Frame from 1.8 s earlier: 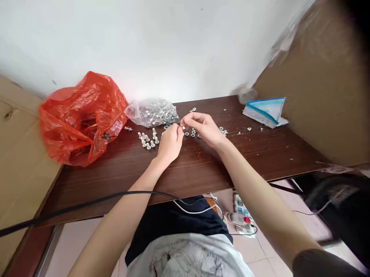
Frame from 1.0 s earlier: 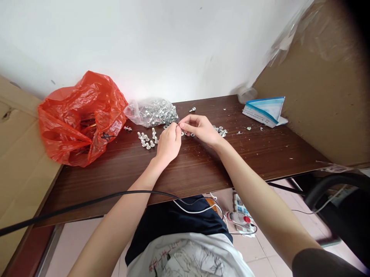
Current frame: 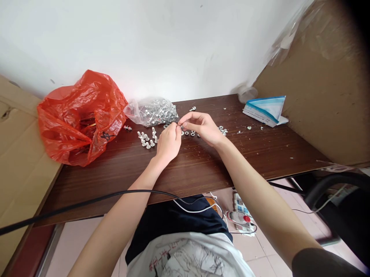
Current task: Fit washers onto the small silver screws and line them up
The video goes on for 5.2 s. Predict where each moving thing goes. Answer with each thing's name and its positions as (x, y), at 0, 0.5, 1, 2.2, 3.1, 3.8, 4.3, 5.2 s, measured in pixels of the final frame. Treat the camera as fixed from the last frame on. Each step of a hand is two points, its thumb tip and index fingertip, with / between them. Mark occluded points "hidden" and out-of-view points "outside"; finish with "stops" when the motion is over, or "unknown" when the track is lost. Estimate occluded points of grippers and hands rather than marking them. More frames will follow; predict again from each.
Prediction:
right hand: (181, 125)/(180, 123) (182, 125)/(181, 123) (181, 124)/(179, 123) (181, 122)/(181, 123) (181, 121)/(182, 120) (179, 126)/(180, 123) (180, 128)/(181, 124) (186, 122)/(187, 119)

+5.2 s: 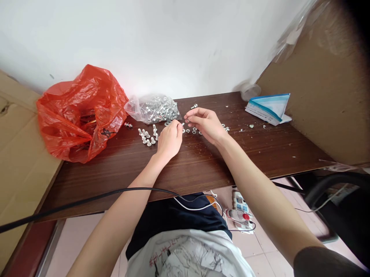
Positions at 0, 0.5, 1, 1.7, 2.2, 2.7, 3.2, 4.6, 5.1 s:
small silver screw: (183, 124) (183, 125) (182, 122) hidden hidden (179, 123) (179, 123) (173, 117) (161, 120)
small metal washer: (185, 118) (184, 118) (183, 118) hidden hidden (180, 123) (179, 123) (174, 115) hidden
left hand: (180, 125)/(182, 130) (181, 126)/(182, 131) (181, 123)/(181, 121) (180, 115)/(179, 119) (180, 114)/(180, 117) (180, 117)/(181, 116) (180, 119)/(181, 116) (172, 116)/(176, 111) (159, 121)/(169, 122)
right hand: (187, 119)/(188, 116) (197, 109)/(197, 110) (185, 113)/(185, 119) (178, 126)/(177, 124) (178, 127)/(177, 123) (180, 121)/(181, 123) (181, 121)/(181, 124) (182, 115)/(183, 118) (177, 128)/(176, 129)

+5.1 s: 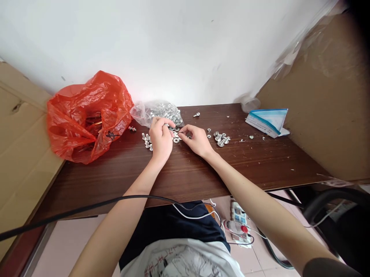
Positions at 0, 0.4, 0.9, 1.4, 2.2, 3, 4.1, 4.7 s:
left hand: (164, 127)/(174, 128) (161, 126)/(168, 123) (160, 129)/(168, 129) (162, 133)/(169, 132) (162, 136)/(169, 134) (163, 137)/(170, 135) stops
right hand: (180, 134)/(179, 135) (179, 137)/(175, 138) (178, 139)/(173, 139) (177, 140)/(173, 138) (193, 129)/(189, 128) (196, 134)/(191, 135) (195, 134)/(190, 134) (200, 125)/(196, 123)

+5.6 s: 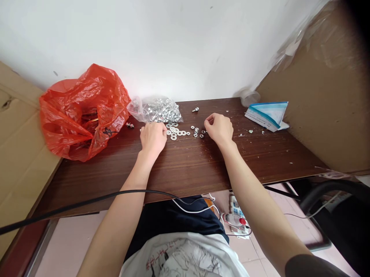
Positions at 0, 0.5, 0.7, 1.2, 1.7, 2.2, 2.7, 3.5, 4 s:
small metal washer: hidden hidden hidden (212, 114) (197, 112) (190, 119) (188, 121) stops
left hand: (164, 131)/(167, 133) (164, 131)/(167, 133) (164, 131)/(167, 133) (164, 127)/(166, 125) (188, 130)/(189, 112) (201, 141)/(202, 128) (202, 142)/(200, 136) (199, 137)/(200, 141) (195, 139)/(194, 138)
right hand: (208, 123)/(206, 123) (212, 117)/(209, 117) (212, 116)/(210, 116) (214, 114)/(212, 115) (199, 112)/(197, 114) (193, 118)/(190, 119) (192, 120)/(190, 121) (189, 123)/(186, 125) (189, 122)/(186, 123)

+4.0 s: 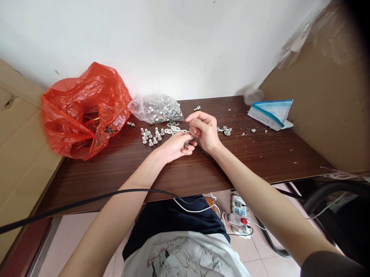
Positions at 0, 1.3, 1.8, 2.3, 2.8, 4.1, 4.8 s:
small silver screw: (187, 145) hidden (185, 123) (182, 126) (181, 125) (185, 124) (184, 125)
left hand: (196, 138)/(195, 137) (181, 114)/(180, 134) (182, 114)/(179, 134) (182, 117)/(182, 134) stops
right hand: (190, 120)/(187, 121) (180, 123)/(181, 125) (181, 126)/(182, 121) (181, 121)/(183, 122) (180, 123)/(181, 124) stops

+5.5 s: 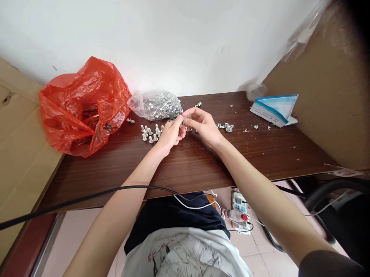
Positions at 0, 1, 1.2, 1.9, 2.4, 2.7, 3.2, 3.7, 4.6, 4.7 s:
right hand: (182, 120)/(184, 116) (184, 120)/(185, 118) (184, 122)/(185, 118) (185, 121)/(185, 119) (184, 115)/(185, 120) (183, 115)/(186, 125) (182, 118)/(183, 120) (183, 118)/(182, 121) (182, 115)/(186, 127) (183, 116)/(187, 129)

